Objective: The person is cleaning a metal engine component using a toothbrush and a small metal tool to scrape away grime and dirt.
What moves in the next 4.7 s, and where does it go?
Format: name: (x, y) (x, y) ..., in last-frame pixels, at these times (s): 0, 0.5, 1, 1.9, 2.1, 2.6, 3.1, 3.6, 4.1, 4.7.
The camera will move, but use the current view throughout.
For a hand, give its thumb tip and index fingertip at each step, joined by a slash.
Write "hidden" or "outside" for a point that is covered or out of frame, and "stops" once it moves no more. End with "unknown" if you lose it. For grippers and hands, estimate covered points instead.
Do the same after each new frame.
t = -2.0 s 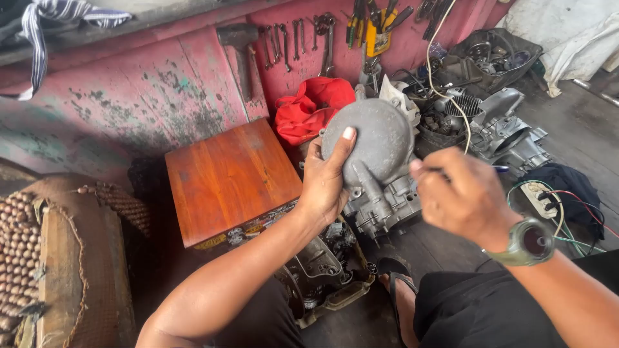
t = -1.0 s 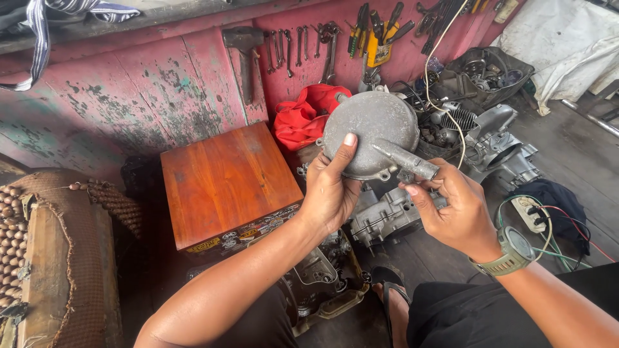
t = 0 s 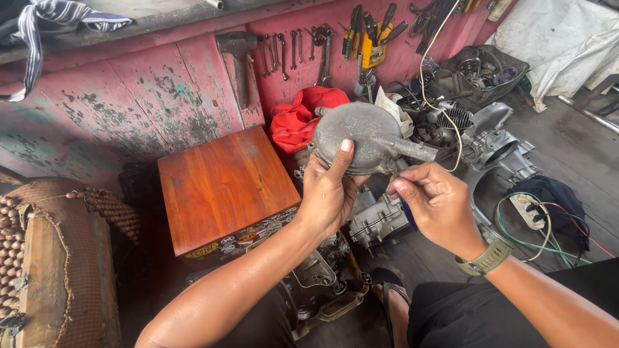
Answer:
blue and clear toothbrush: (404, 201) (404, 193) (407, 198) (405, 203) (405, 202) (403, 202) (401, 202) (405, 200) (410, 198) (423, 192)
left hand: (350, 135)/(345, 140) (354, 135)/(343, 140) (360, 142)/(348, 145) (359, 144)/(343, 149) (357, 140)/(340, 142) (356, 141)/(340, 144) (356, 139)/(341, 143) (355, 139)/(341, 140) (357, 149)/(337, 138) (359, 152)/(336, 134)
right hand: (397, 181)/(399, 181) (395, 189)/(399, 191) (399, 196)/(405, 199) (396, 200)/(400, 200) (394, 205)/(399, 208) (394, 214)/(399, 217) (389, 203)/(396, 204) (388, 208)/(392, 211) (398, 194)/(407, 196) (408, 188)/(420, 191)

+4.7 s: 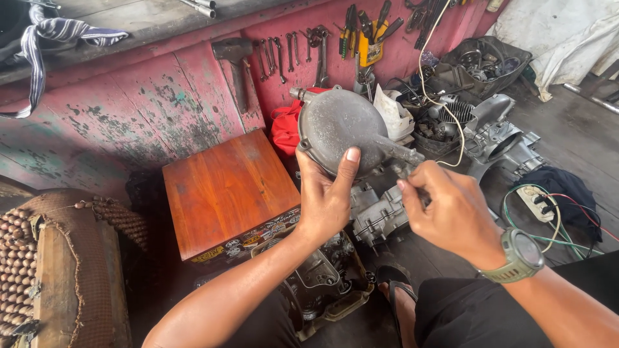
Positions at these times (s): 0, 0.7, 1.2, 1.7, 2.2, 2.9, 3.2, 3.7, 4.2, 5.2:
round grey metal engine cover: (344, 132) (344, 129) (346, 130) (351, 131) (378, 142) (426, 194) (421, 229) (409, 222) (409, 197) (399, 190)
blue and clear toothbrush: (418, 189) (420, 185) (422, 181) (421, 182) (455, 157) (493, 137) (480, 143) (459, 154) (469, 187) (474, 177)
left hand: (351, 152)/(328, 135) (348, 150)/(326, 132) (344, 148)/(326, 129) (347, 147)/(329, 131) (350, 157)/(360, 137) (417, 241)/(411, 283) (402, 212)/(375, 196) (412, 241)/(402, 206) (417, 216)/(381, 204) (406, 213)/(381, 206)
right hand: (403, 185)/(415, 188) (399, 192)/(407, 196) (409, 181)/(416, 183) (408, 179)/(416, 181) (451, 169)/(465, 163) (484, 149)/(502, 147) (459, 167)/(468, 158) (457, 158)/(458, 154) (448, 194)/(463, 191) (417, 193)/(432, 202)

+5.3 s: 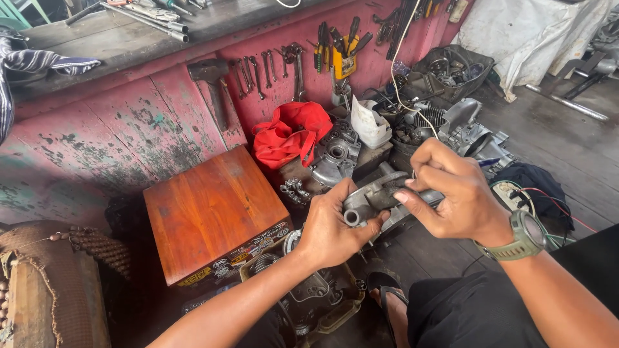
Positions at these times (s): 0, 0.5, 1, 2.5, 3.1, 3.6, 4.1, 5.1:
round grey metal engine cover: (375, 197) (374, 194) (373, 197) (370, 186) stops
blue and clear toothbrush: (447, 175) (446, 176) (433, 183) (428, 188) (437, 175) (429, 184) stops
left hand: (382, 218)/(359, 211) (381, 217)/(359, 210) (382, 219)/(358, 211) (372, 210)/(355, 204) (376, 204)/(351, 201) stops
right hand: (400, 188)/(416, 194) (399, 191)/(408, 197) (388, 200)/(398, 202) (379, 195)/(412, 209) (394, 182)/(425, 192) (381, 195)/(411, 200) stops

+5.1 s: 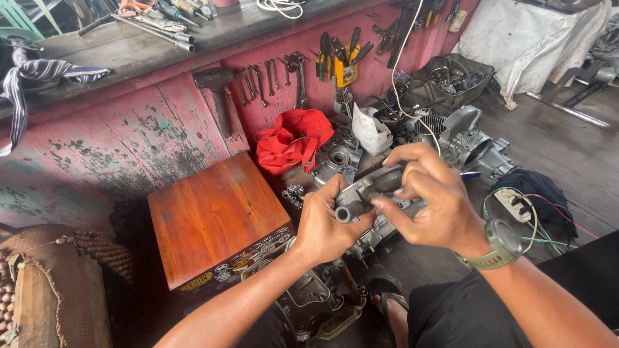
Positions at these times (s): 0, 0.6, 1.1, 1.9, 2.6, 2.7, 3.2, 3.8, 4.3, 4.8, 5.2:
round grey metal engine cover: (369, 189) (369, 190) (369, 190) (355, 177) (358, 176) (360, 179) (364, 183) (368, 191) stops
blue and clear toothbrush: (426, 188) (423, 190) (418, 192) (418, 197) (427, 197) (429, 197) (427, 187) (444, 174) (431, 185) (427, 185) (427, 172)
left hand: (374, 209)/(349, 208) (373, 209)/(351, 207) (372, 211)/(351, 208) (355, 210)/(350, 204) (351, 210)/(348, 201) (355, 209)/(347, 201) (358, 210)/(340, 199) (372, 206)/(343, 205) (377, 209)/(339, 207) (376, 211)/(340, 207) (373, 207)/(335, 205)
right hand: (381, 197)/(409, 206) (378, 197)/(406, 207) (374, 199)/(389, 192) (378, 203)/(399, 209) (381, 193)/(402, 203) (382, 192)/(403, 203) (392, 182)/(420, 193) (399, 168)/(428, 181) (382, 200)/(406, 195) (398, 186)/(405, 186) (410, 176)/(414, 161)

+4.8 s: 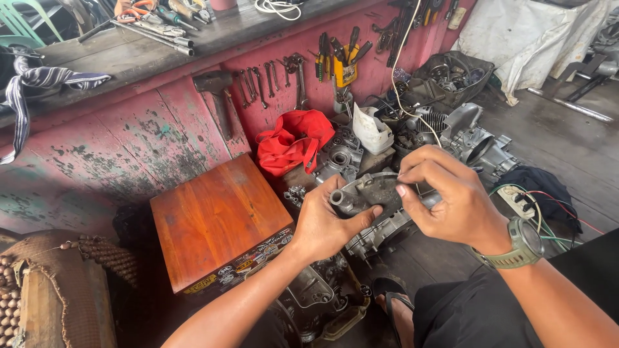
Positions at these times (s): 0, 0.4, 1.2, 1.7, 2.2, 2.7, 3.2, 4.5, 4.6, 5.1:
blue and clear toothbrush: (430, 185) (429, 171) (473, 164) (476, 179) (471, 196) (474, 193) (470, 187) (489, 191) (482, 197) (518, 173)
left hand: (379, 211)/(343, 207) (376, 207)/(338, 206) (381, 214)/(344, 209) (383, 216)/(345, 213) (387, 216)/(348, 214) (386, 216)/(359, 213) (385, 217)/(358, 214) (385, 218)/(357, 216) (385, 218)/(357, 217) (387, 216)/(345, 215)
right hand: (401, 186)/(408, 186) (413, 175)/(417, 160) (431, 174)/(464, 157) (423, 188)/(453, 171) (408, 198)/(417, 183) (405, 193)/(416, 191) (406, 191)/(415, 190) (421, 186)/(428, 191) (414, 192)/(421, 195) (455, 165)/(461, 169)

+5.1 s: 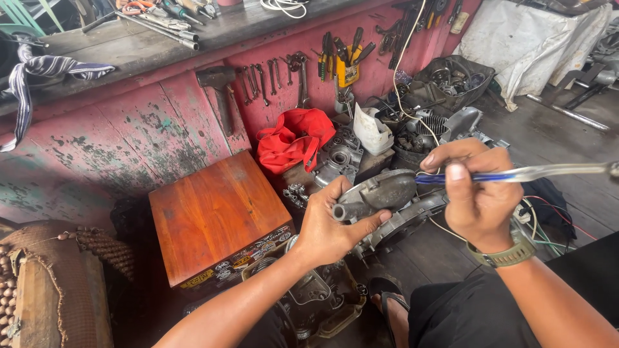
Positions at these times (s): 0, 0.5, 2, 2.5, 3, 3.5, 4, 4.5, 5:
round grey metal engine cover: (380, 192) (375, 190) (368, 192) (368, 190) (364, 179) (364, 180) (361, 178) stops
blue and clear toothbrush: (517, 174) (445, 160) (427, 174) (421, 183) (416, 184) (414, 184) (412, 186) (423, 172) (413, 182)
left hand: (387, 214)/(346, 212) (381, 210)/(342, 208) (379, 211)/(343, 208) (380, 211)/(348, 211) (371, 204)/(339, 209) (374, 205)/(341, 207) (361, 205)/(339, 203) (370, 196)/(334, 201) (353, 203)/(340, 203)
right hand: (456, 164)/(462, 169) (435, 169)/(431, 123) (418, 181)/(410, 152) (398, 199)/(392, 162) (399, 196)/(409, 176) (400, 196)/(420, 181) (392, 200)/(421, 185) (404, 180)/(438, 172) (397, 198)/(425, 179)

